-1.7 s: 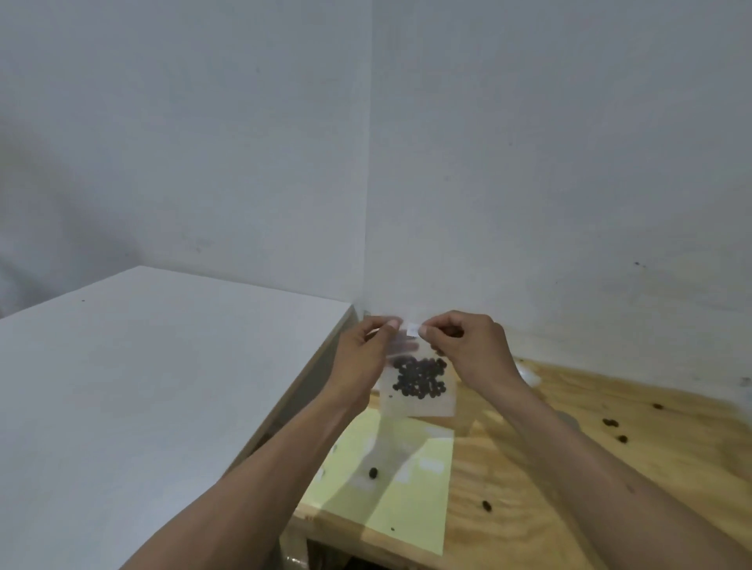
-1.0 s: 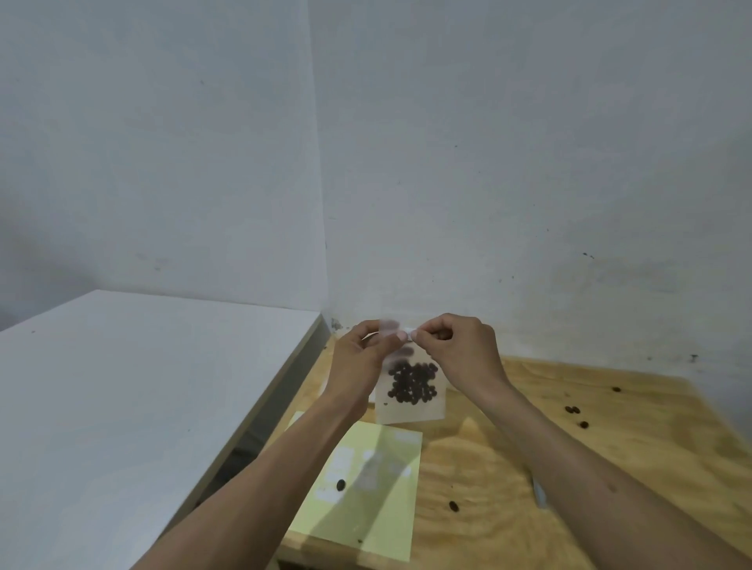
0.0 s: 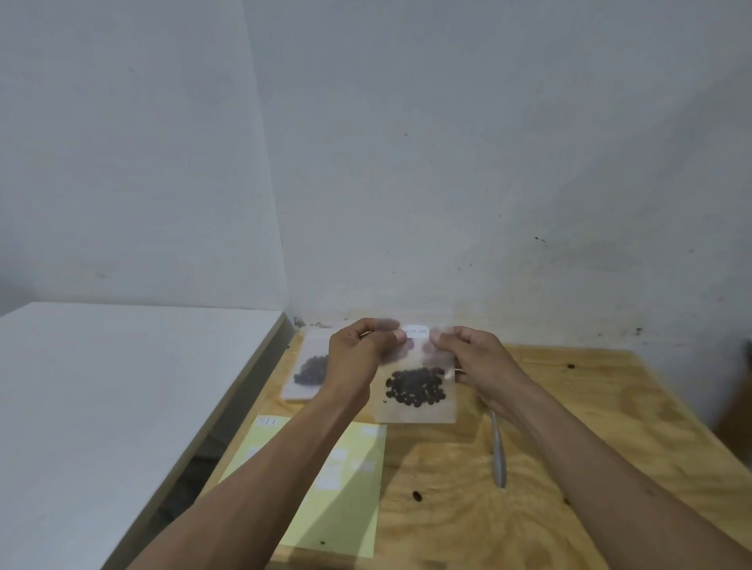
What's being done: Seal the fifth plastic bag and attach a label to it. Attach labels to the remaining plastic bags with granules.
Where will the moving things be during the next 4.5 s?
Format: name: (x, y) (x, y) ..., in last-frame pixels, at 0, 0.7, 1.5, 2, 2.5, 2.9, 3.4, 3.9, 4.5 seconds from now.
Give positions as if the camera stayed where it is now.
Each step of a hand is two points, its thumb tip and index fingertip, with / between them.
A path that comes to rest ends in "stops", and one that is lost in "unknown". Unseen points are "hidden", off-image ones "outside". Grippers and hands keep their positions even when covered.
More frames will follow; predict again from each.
clear plastic bag of dark beans: (416, 371) (566, 361) (636, 411) (621, 411) stops
clear plastic bag of dark beans: (311, 364) (311, 364) (311, 364) (311, 364) (311, 364) (319, 362) (293, 348) (236, 378) (237, 384)
small white label: (416, 333) (558, 330) (619, 391) stops
small white label: hidden hidden hidden hidden hidden hidden hidden (239, 491) (242, 451)
left hand: (401, 338)/(396, 332) (533, 351)/(517, 339) (614, 409)/(599, 399) (559, 350)/(537, 341) (324, 341)/(309, 337) (302, 368)/(297, 375) (271, 333)/(274, 340) (213, 368)/(217, 372) (213, 377)/(214, 361)
right hand: (430, 335)/(424, 343) (594, 351)/(598, 342) (659, 409)/(658, 420) (583, 355)/(591, 352) (370, 340)/(376, 336) (335, 370)/(348, 380) (326, 361)/(326, 366) (231, 497)/(258, 493) (251, 447)/(253, 448)

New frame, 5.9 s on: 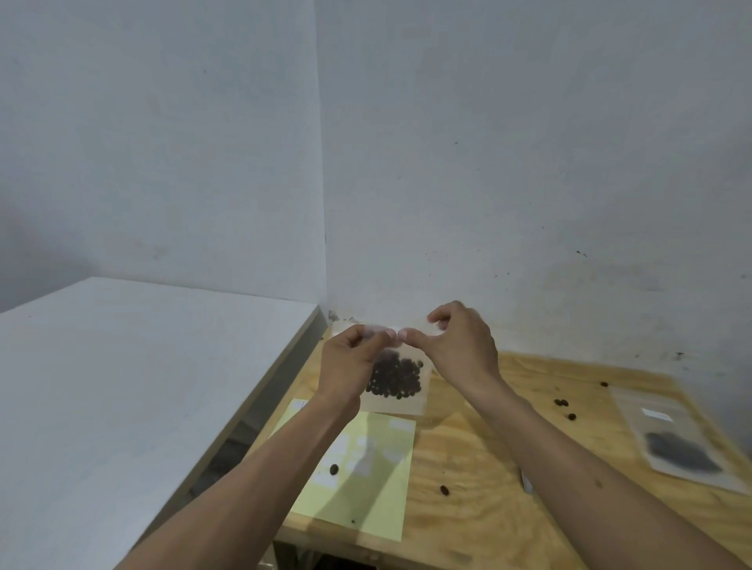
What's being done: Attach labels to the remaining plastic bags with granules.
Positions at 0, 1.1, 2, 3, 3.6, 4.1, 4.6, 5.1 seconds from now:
clear plastic bag of dark beans: (396, 364) (432, 372) (684, 436) (659, 443) stops
clear plastic bag of dark beans: (353, 359) (353, 359) (353, 359) (353, 359) (353, 359) (357, 357) (346, 343) (347, 345)
small white label: (396, 336) (438, 335) (690, 404) (665, 415) stops
left hand: (393, 333)/(392, 339) (426, 341)/(422, 338) (670, 442)/(648, 420) (650, 441)/(612, 407) (500, 356)/(485, 338) (339, 364)/(322, 362) (323, 333)/(320, 340) (319, 337)/(322, 340)
right hand: (399, 328)/(430, 316) (451, 326)/(444, 341) (718, 430)/(734, 422) (696, 435)/(708, 426) (533, 349)/(540, 344) (371, 361)/(383, 372) (369, 368)/(374, 352) (374, 372)/(377, 356)

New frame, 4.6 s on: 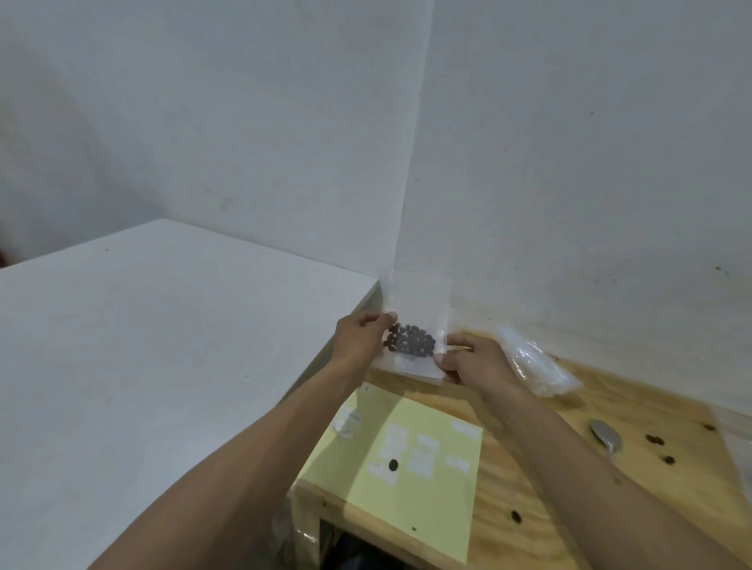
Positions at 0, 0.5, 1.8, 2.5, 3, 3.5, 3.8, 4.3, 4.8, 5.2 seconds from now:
clear plastic bag of dark beans: (414, 329) (416, 331) (350, 335) (360, 344) (361, 343) (360, 341) (360, 341) (360, 343) (365, 342) (376, 344)
small white label: hidden hidden (342, 424) (358, 426) (360, 428) (366, 424) (369, 425) (379, 422) (390, 418) (399, 415)
left hand: (394, 316)/(388, 322) (393, 322)/(395, 325) (319, 329)/(319, 330) (332, 336)/(336, 338) (331, 338)/(335, 338) (333, 337)/(335, 337) (335, 337)/(337, 334) (333, 338)/(337, 336) (336, 335)/(340, 334) (352, 337)/(354, 324)
right hand: (438, 361)/(445, 345) (448, 370)/(452, 352) (353, 422)/(366, 444) (373, 426)/(364, 418) (366, 426)/(368, 418) (358, 425)/(360, 410) (354, 424)/(351, 426) (366, 422)/(354, 425) (381, 428)/(343, 425) (404, 407)/(390, 396)

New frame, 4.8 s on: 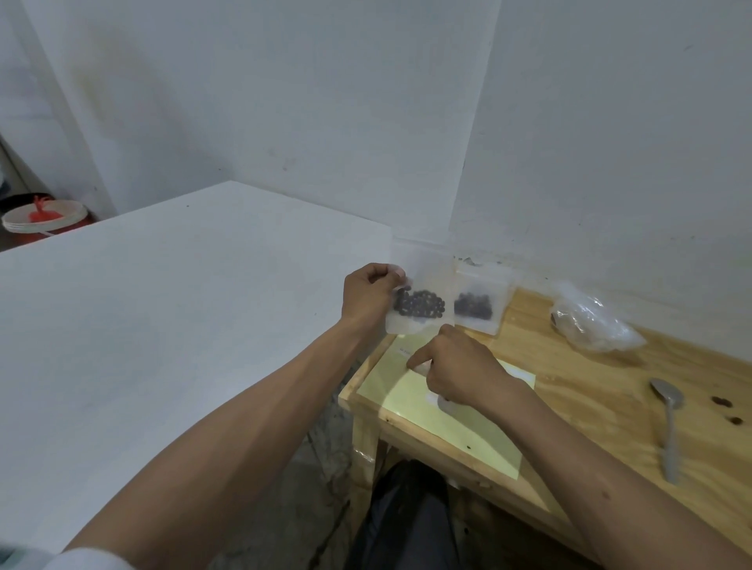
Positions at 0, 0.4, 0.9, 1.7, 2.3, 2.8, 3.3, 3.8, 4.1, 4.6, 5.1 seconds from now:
clear plastic bag of dark beans: (421, 291) (433, 294) (481, 307) (511, 319) (531, 324) (536, 330) (536, 334) (541, 334) (562, 334) outside outside
small white label: (448, 355) (457, 352) (507, 313) (539, 297) (543, 291) (548, 296) (556, 299) (564, 299) (591, 300) outside outside
left hand: (399, 277)/(402, 277) (413, 280)/(415, 269) (461, 294)/(461, 278) (487, 301)/(494, 282) (498, 309)/(506, 275) (509, 312)/(522, 290) (542, 301)/(540, 302) (540, 303)/(536, 299) (554, 304)/(551, 299) (738, 375)/(712, 329) outside
right hand: (438, 363)/(402, 360) (461, 345)/(448, 335) (506, 315)/(501, 322) (535, 292)/(537, 295) (535, 292)/(546, 290) (536, 295)/(556, 294) (539, 295)/(557, 295) (544, 299)/(555, 306) (590, 310)/(586, 313) outside outside

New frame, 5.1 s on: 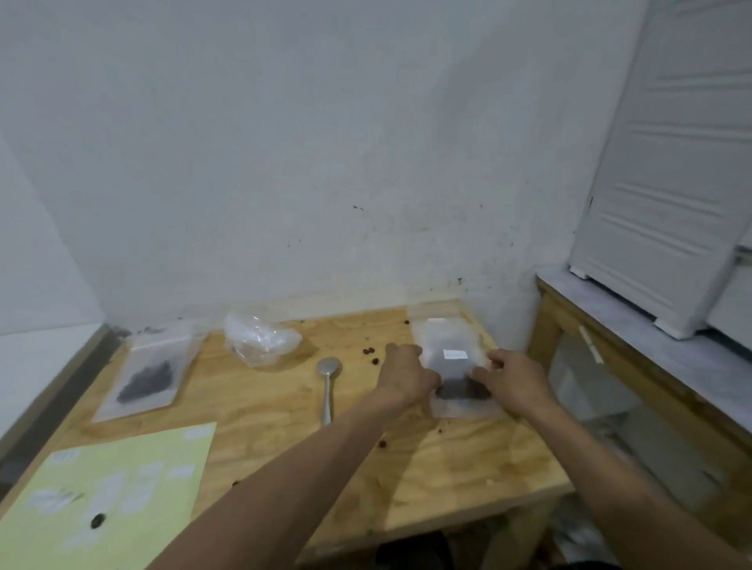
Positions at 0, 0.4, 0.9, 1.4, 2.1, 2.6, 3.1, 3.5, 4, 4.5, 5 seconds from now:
clear plastic bag of dark beans: (150, 374) (150, 374) (150, 374) (150, 374) (146, 372) (108, 372) outside outside (83, 407) (113, 399) (111, 399)
small white label: hidden hidden hidden hidden hidden hidden (33, 513) (16, 504) (40, 377) (83, 366) (86, 366)
left hand: (443, 382)/(425, 367) (437, 380)/(432, 374) (373, 339)/(356, 321) (108, 374)/(96, 363) (110, 393)/(96, 384) (67, 381)/(75, 380) outside outside (51, 400)/(64, 369) (78, 369)/(100, 362) (88, 363)/(104, 369)
right hand: (472, 367)/(485, 367) (470, 361)/(482, 365) (404, 324)/(418, 310) (167, 351)/(167, 360) (180, 389)/(178, 374) (162, 385)/(151, 372) (53, 500)/(100, 491) (73, 477)/(79, 487) (52, 369)/(81, 378) (95, 355)/(121, 362) (102, 355)/(130, 354)

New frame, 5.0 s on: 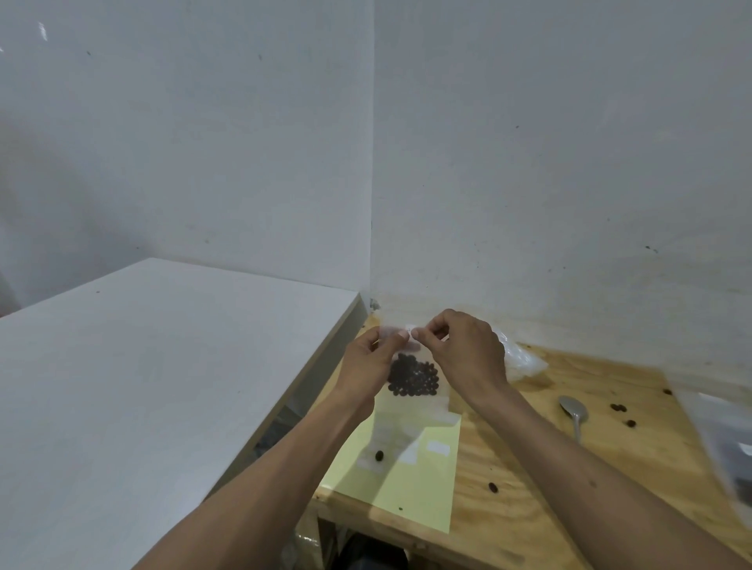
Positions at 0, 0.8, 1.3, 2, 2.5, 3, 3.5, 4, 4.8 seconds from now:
clear plastic bag of dark beans: (414, 364) (445, 362) (609, 378) outside outside outside outside hidden hidden
clear plastic bag of dark beans: (400, 349) (400, 349) (400, 349) (400, 349) (400, 349) (400, 349) (400, 349) (406, 348) (384, 342)
small white label: (410, 333) (445, 326) (614, 345) outside outside outside outside hidden hidden
left hand: (406, 330)/(411, 339) (432, 331)/(432, 336) (565, 372)/(547, 338) outside/(747, 502) outside/(745, 490) (727, 420)/(681, 390) (465, 332)/(446, 323) (388, 344)/(375, 340) (361, 342)/(359, 343)
right hand: (416, 327)/(430, 332) (468, 346)/(469, 346) (640, 371)/(647, 362) outside outside outside (519, 329)/(524, 322) (418, 344)/(427, 356) (416, 355)/(419, 344)

